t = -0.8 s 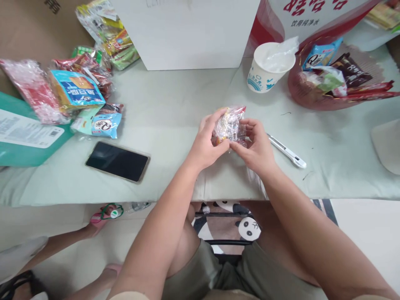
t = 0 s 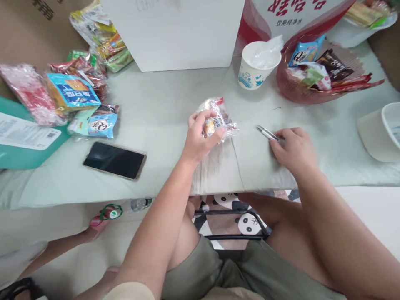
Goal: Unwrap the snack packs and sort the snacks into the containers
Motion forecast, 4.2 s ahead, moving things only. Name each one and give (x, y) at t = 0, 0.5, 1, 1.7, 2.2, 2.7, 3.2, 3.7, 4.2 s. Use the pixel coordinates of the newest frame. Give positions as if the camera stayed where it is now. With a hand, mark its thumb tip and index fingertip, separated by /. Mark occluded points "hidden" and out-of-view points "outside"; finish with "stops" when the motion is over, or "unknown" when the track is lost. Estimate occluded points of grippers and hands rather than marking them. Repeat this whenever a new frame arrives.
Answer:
white utility knife: (275, 138) (254, 137) (260, 133) (239, 130) (230, 143) (266, 129) (277, 133) stops
clear plastic wrap: (217, 120) (230, 125) (228, 128) (223, 123) (211, 116) (219, 116) (235, 124) (234, 146) (232, 159)
bunch of small snack packets: (214, 119) (229, 125) (225, 126) (222, 121) (208, 113) (216, 115) (235, 123) (237, 136) (241, 146)
left hand: (221, 130)/(217, 118) (236, 139)/(232, 123) (227, 138)/(230, 131) (230, 134)/(224, 125) (213, 120)/(207, 114) (215, 111)/(211, 115) (232, 119)/(227, 119) (243, 144)/(232, 111) (240, 156)/(245, 132)
right hand: (272, 141)/(273, 138) (231, 143)/(238, 142) (259, 123)/(248, 129) (234, 136)/(234, 124) (228, 152)/(224, 139) (266, 136)/(264, 130) (246, 145)/(240, 145) (248, 145)/(250, 135) (269, 128)/(267, 133)

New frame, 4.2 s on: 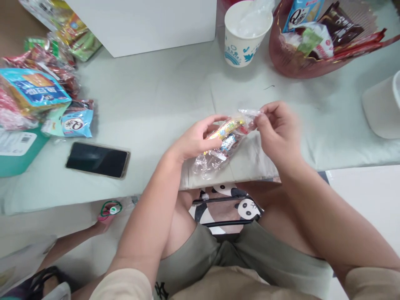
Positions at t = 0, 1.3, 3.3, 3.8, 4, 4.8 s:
clear plastic wrap: (219, 150) (220, 138) (229, 128) (233, 128) (234, 132) (234, 132)
bunch of small snack packets: (226, 136) (207, 141) (174, 122) (206, 118) (208, 113) (223, 121)
left hand: (225, 147)/(231, 119) (214, 104)/(220, 109) (184, 117)/(176, 106) (215, 110)/(212, 98) (216, 101)/(213, 92) (230, 125)/(222, 118)
right hand: (255, 112)/(255, 118) (231, 123)/(229, 117) (251, 102)/(249, 91) (242, 152)/(237, 154) (245, 155)/(245, 158) (232, 142)/(227, 135)

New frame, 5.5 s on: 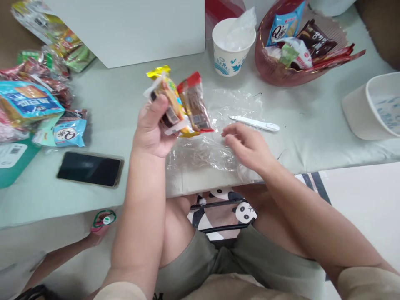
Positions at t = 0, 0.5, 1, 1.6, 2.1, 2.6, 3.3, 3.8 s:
clear plastic wrap: (212, 137) (212, 137) (212, 137) (220, 131) (214, 146) (208, 153) (211, 150) (213, 147)
bunch of small snack packets: (179, 104) (264, 117) (290, 83) (323, 42) stops
left hand: (177, 92)/(181, 91) (261, 98)/(260, 98) (241, 92)/(242, 84) (206, 108)/(199, 86) (201, 120)/(197, 122) (180, 104)/(180, 112) (170, 98)/(171, 107) (165, 101)/(169, 106)
right hand: (227, 138)/(224, 133) (254, 122)/(261, 105) unknown

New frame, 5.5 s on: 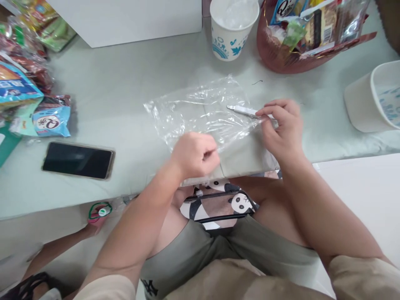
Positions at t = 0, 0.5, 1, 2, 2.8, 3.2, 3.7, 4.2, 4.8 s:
clear plastic wrap: (201, 118) (230, 142) (216, 138) (207, 132) (207, 121) (217, 118) (235, 109) (213, 123) (206, 117)
left hand: (215, 158)/(205, 166) (196, 119)/(190, 107) (184, 104)/(175, 93) (162, 101)/(150, 99) (168, 103)/(144, 82) (172, 109)/(172, 104) (151, 102)/(138, 105) (162, 88)/(153, 96) (173, 97)/(167, 104)
right hand: (263, 118)/(254, 116) (280, 114)/(288, 97) (255, 132)/(260, 107) (259, 126)/(256, 109) (257, 119)/(258, 108) (258, 124)/(257, 110) (292, 111)/(295, 120) (249, 122)/(258, 123) (246, 123)/(249, 126)

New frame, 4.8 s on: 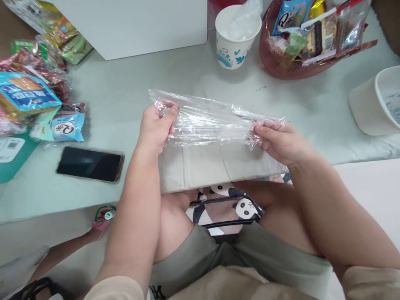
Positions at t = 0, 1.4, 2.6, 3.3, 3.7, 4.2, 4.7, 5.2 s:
clear plastic wrap: (212, 122) (214, 124) (210, 150) (279, 139) (242, 154) (238, 139) (235, 132) (230, 132)
left hand: (181, 103)/(175, 109) (183, 118)/(177, 111) (184, 108)/(170, 93) (209, 136)/(210, 136) (242, 175)/(232, 173) (221, 136)/(227, 134) (245, 129)/(247, 143) (247, 129)/(241, 131)
right hand: (252, 127)/(255, 130) (252, 132)/(258, 127) (259, 154)/(247, 155) (277, 145)/(269, 119) (248, 135)/(237, 131) (234, 159)/(212, 147) (229, 148)/(234, 164) (239, 134)/(237, 139)

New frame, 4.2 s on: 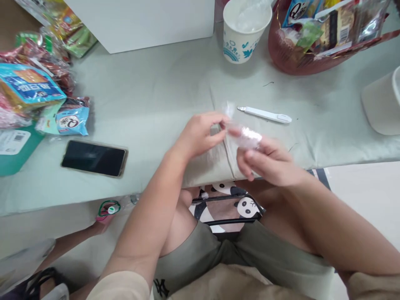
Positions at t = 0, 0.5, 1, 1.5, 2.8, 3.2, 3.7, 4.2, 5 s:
clear plastic wrap: (245, 135) (242, 127) (237, 128) (230, 118) hidden hidden hidden hidden hidden
blue and orange snack pack: (31, 85) (31, 85) (31, 85) (31, 85) (31, 85) (31, 85) (31, 85) (55, 87) (151, 100)
wrapped blue and green snack bundle: (64, 118) (64, 118) (64, 118) (64, 118) (64, 118) (64, 118) (55, 127) (106, 117) (220, 106)
left hand: (227, 132)/(233, 130) (254, 124)/(254, 139) (255, 124)/(247, 127) (244, 119)/(237, 115) (194, 93)/(201, 97) (156, 83)/(160, 91) (18, 123)/(37, 137) (39, 125)/(43, 138) (189, 84)/(196, 94)
right hand: (241, 155)/(218, 142) (235, 143)/(239, 161) (246, 130)/(244, 135) (236, 126)/(234, 116) (236, 20)/(234, 25) (204, 11)/(197, 11) (77, 132)/(63, 120) (109, 132)/(97, 114) (236, 116)/(220, 116)

